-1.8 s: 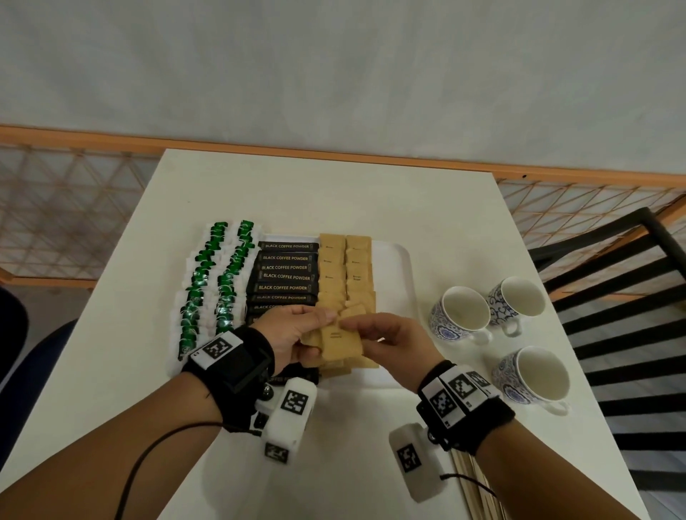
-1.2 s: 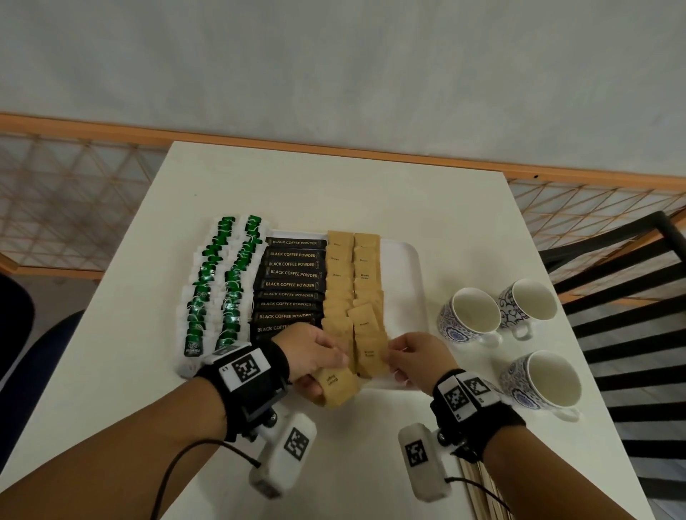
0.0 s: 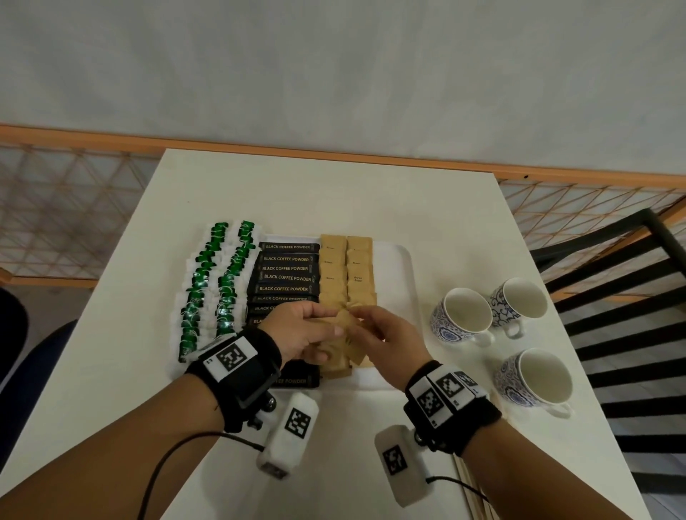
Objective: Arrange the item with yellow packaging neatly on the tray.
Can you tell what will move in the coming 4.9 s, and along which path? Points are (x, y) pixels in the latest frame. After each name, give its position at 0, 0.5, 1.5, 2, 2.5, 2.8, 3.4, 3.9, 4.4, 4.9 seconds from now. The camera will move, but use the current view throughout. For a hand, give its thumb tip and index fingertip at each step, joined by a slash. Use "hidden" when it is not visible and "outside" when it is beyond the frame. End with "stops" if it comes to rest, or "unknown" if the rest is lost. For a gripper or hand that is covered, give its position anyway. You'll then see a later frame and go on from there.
yellow sugar packet: (339, 325) (335, 332) (338, 339) (372, 367) (365, 367) stops
left hand: (341, 334)/(338, 317) (327, 322)/(328, 318) (329, 318)/(340, 309) (306, 318)/(319, 309) (343, 313)/(346, 295) (349, 310)/(356, 292) (341, 305)/(347, 286) (312, 330)/(321, 313) (313, 339)/(322, 323) (392, 413)/(403, 406)
right hand: (348, 325)/(344, 315) (350, 341)/(347, 333) (351, 342)/(343, 320) (378, 361)/(378, 356) (382, 337)/(384, 305) (384, 333)/(385, 305) (383, 327)/(385, 298) (383, 344)/(382, 315) (384, 346)/(383, 317) (416, 451)/(409, 419)

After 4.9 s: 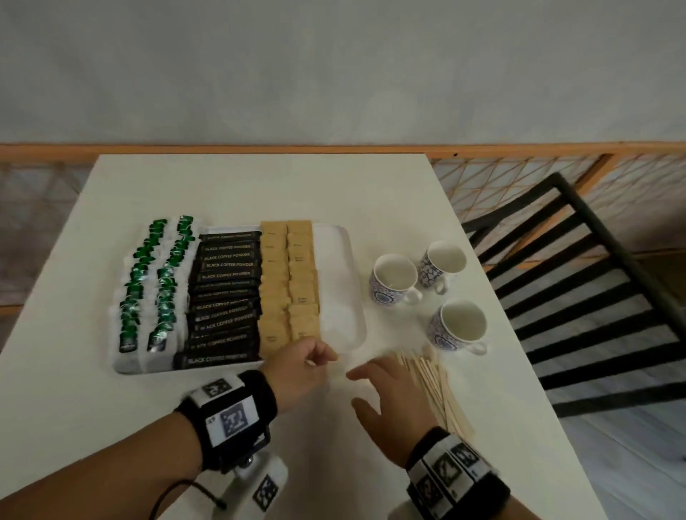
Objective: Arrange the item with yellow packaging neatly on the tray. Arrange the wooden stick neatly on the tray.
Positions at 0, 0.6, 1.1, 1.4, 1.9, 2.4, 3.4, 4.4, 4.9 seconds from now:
bundle of wooden stir sticks: (433, 391) (424, 406) (409, 427) (372, 428) (325, 409) (329, 411) (321, 411) (317, 354) (295, 357)
left hand: (330, 370)/(338, 361) (403, 421)/(432, 361) (380, 416)/(435, 377) (359, 439)/(379, 381) (314, 437)/(308, 389) (319, 442)/(318, 380) (312, 435)/(304, 410) (327, 371)/(322, 366) (304, 362)/(311, 338)
right hand: (352, 399)/(346, 373) (414, 471)/(460, 390) (415, 478)/(431, 393) (381, 465)/(372, 389) (341, 452)/(321, 383) (334, 468)/(326, 375) (327, 434)/(318, 412) (303, 362)/(308, 339) (261, 356)/(267, 345)

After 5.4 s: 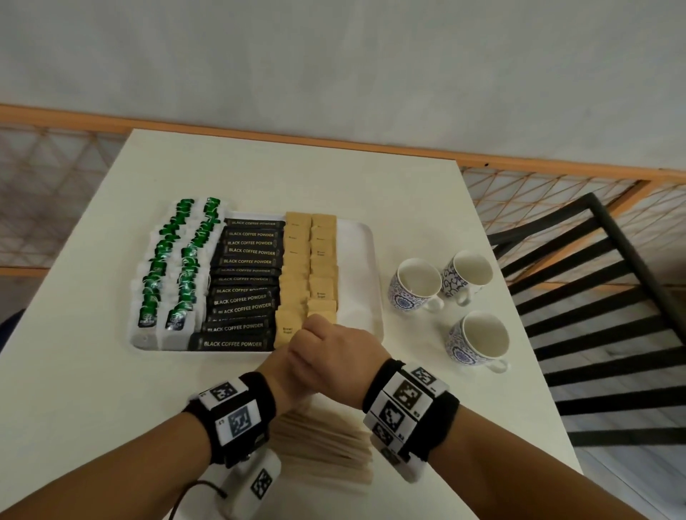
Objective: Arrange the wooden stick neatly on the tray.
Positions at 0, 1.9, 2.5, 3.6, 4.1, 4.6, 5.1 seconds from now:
bundle of wooden stir sticks: hidden hidden (350, 267) (355, 256) stops
left hand: (329, 370)/(329, 352) (376, 368)/(364, 365) (323, 229)/(325, 240) (335, 233)/(351, 223) (291, 204)/(306, 192) (288, 213)/(301, 208) (308, 220)/(325, 211)

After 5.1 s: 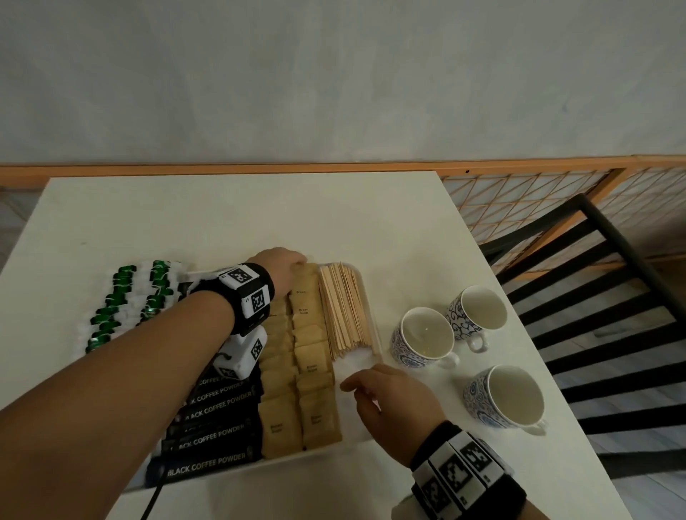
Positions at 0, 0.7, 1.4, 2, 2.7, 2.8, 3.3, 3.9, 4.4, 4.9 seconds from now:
bundle of wooden stir sticks: hidden outside outside outside outside outside outside (341, 386) (343, 357) (352, 380)
left hand: (284, 270)/(303, 253) outside/(324, 486) outside/(309, 496) outside/(307, 504) outside outside outside (312, 421)/(310, 388) (328, 375)/(337, 350) (338, 374)/(344, 348)
right hand: (357, 384)/(336, 378) outside/(337, 510) outside/(327, 513) outside/(330, 517) outside outside outside/(310, 502) (335, 423)/(355, 428) (338, 367)/(352, 358) (363, 373)/(367, 366)

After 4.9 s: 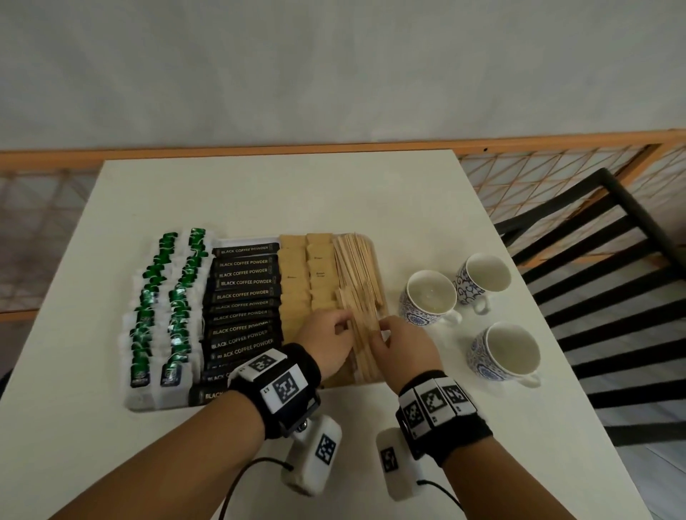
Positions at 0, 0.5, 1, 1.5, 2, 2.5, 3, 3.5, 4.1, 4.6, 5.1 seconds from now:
left hand: (348, 326)/(355, 305) (337, 321)/(348, 303) (223, 385)/(236, 359) (218, 416)/(227, 399) (231, 380)/(237, 327) (238, 368)/(238, 323) (180, 394)/(204, 371) (203, 416)/(220, 394) (224, 395)/(249, 376) (147, 383)/(163, 365) (107, 412)/(118, 390)
right hand: (372, 326)/(376, 323) (373, 332)/(374, 312) (310, 422)/(298, 411) (248, 375)/(266, 347) (239, 360)/(266, 319) (232, 339)/(263, 298) (273, 377)/(266, 358) (244, 356)/(245, 333) (224, 291)/(234, 261) (306, 350)/(296, 343) (388, 380)/(397, 356)

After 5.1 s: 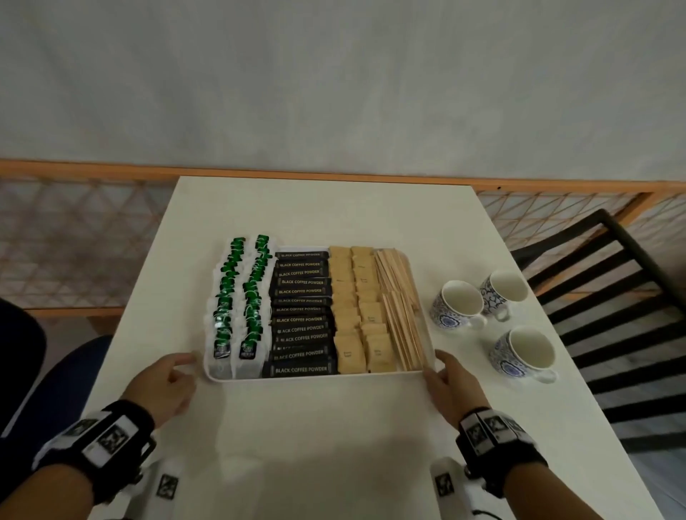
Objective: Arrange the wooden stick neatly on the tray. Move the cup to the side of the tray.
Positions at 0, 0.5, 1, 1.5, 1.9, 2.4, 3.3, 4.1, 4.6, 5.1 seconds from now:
white tray of sachets: (317, 311) (319, 311) (303, 292) (285, 233) (281, 218) stops
blue and white patterned cup: (458, 305) (458, 305) (458, 305) (458, 305) (458, 305) (458, 305) (458, 305) (403, 287) (325, 226) (336, 207)
blue and white patterned cup: (523, 353) (523, 353) (523, 353) (523, 353) (523, 353) (523, 353) (523, 353) (475, 332) (392, 216) (378, 187)
left hand: (188, 380)/(196, 364) (208, 371)/(214, 362) (193, 349)/(201, 337) (186, 275)/(193, 268) (191, 257)/(195, 248) (216, 301)/(208, 287) (454, 340)/(420, 300) (423, 304)/(397, 269) (342, 243)/(323, 206) (352, 223)/(337, 190)
right hand: (424, 370)/(430, 353) (433, 356)/(428, 345) (414, 337)/(410, 324) (376, 270)/(375, 262) (371, 253)/(372, 247) (369, 292)/(379, 269) (544, 401)/(548, 387) (499, 344)/(496, 352) (408, 217)/(405, 226) (391, 189)/(389, 195)

